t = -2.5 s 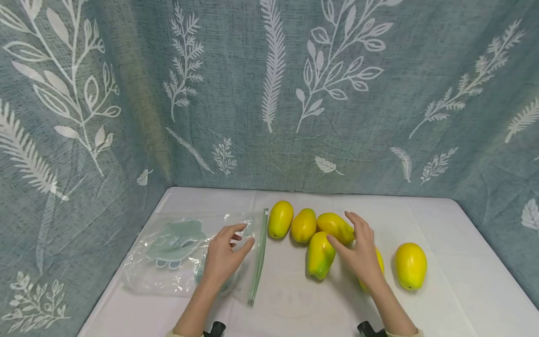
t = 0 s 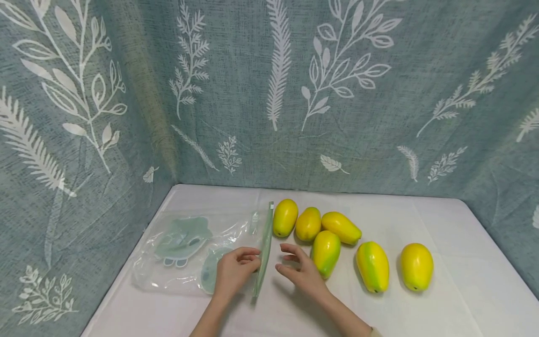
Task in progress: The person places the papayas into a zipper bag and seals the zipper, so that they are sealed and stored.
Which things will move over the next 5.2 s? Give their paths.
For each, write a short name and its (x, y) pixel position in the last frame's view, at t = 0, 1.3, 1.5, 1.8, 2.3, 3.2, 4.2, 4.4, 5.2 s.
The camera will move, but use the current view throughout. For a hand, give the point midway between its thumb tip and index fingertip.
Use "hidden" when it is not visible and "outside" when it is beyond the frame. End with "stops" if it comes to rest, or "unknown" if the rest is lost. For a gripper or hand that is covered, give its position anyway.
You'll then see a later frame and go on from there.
left hand: (248, 254) (238, 248) (235, 244) (228, 235) (235, 236) (240, 239) stops
right hand: (269, 251) (256, 258) (257, 260) (258, 262) (260, 259) (305, 249) (313, 251) stops

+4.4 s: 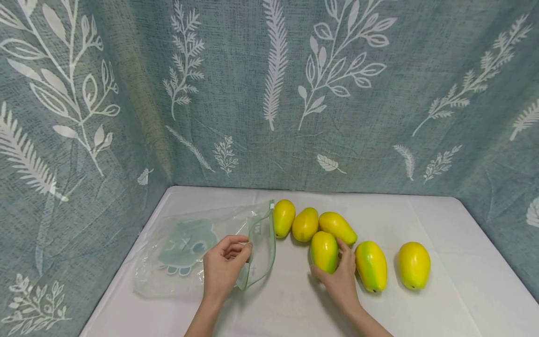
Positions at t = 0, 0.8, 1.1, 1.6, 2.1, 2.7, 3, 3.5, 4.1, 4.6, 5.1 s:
yellow-green papaya: (323, 255) (324, 255) (320, 253) (311, 249) (295, 244) (266, 247) (220, 250) (198, 265) (205, 259) stops
left hand: (241, 239) (240, 239) (239, 238) (237, 237) (236, 237) (235, 235) stops
right hand: (313, 249) (315, 249) (311, 249) (303, 243) (288, 237) (273, 230) (268, 234) (276, 236) (289, 240) (302, 241) (317, 242)

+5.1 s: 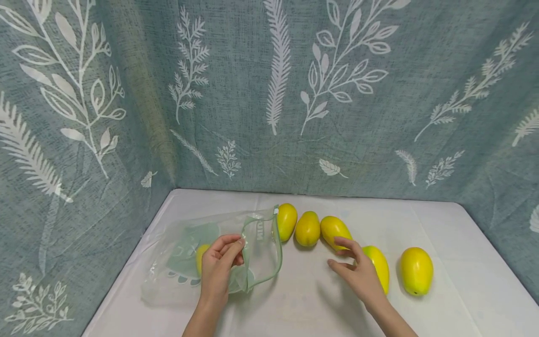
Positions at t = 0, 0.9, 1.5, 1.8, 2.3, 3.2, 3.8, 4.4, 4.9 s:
yellow papaya with green stripe: (374, 271) (374, 271) (374, 271) (372, 270) (372, 270) (359, 264) (334, 257) (307, 250) (263, 257)
right hand: (319, 246) (358, 247) (360, 260) (359, 263) (361, 264) (348, 258) (323, 251) (298, 244) (273, 247)

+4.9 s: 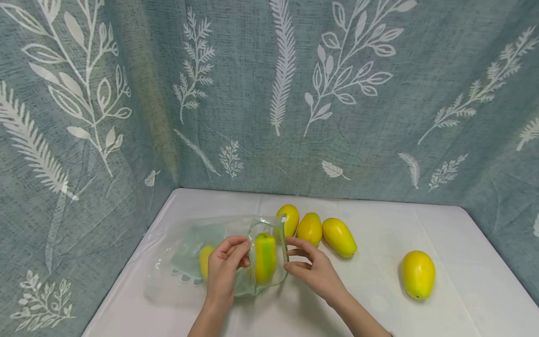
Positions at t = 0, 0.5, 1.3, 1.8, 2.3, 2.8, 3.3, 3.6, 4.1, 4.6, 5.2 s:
yellow-green papaya: (210, 264) (198, 272) stops
yellow papaya with green stripe: (265, 258) (233, 267) stops
right hand: (275, 248) (280, 250) (303, 246) (318, 240) (327, 237) (334, 236) (334, 237) (333, 237) (333, 238) (337, 235) (329, 230)

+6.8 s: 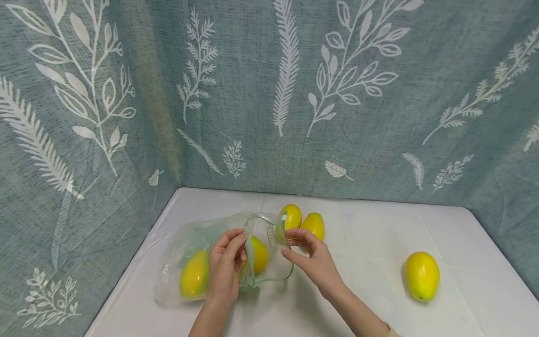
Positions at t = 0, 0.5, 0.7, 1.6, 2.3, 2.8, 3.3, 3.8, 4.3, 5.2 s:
right hand: (274, 239) (289, 237) (298, 234) (305, 231) (300, 228) (301, 227) (303, 228) (303, 226) (299, 225) (304, 228)

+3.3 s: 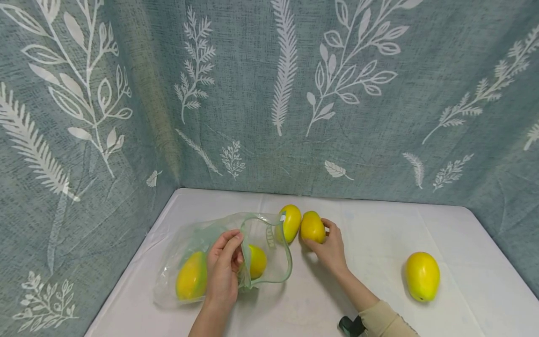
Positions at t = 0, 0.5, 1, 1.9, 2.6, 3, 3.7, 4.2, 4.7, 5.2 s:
yellow papaya: (312, 229) (309, 227) (309, 227) (313, 229) (313, 233) (311, 238) (296, 242) (280, 244) (260, 237) (246, 234)
left hand: (232, 230) (233, 231) (233, 231) (233, 231) (233, 231) (231, 230) (228, 227) (227, 225) (226, 224) (222, 224)
right hand: (303, 228) (302, 226) (298, 226) (304, 229) (304, 232) (303, 236) (291, 239) (276, 239) (267, 238) (286, 231)

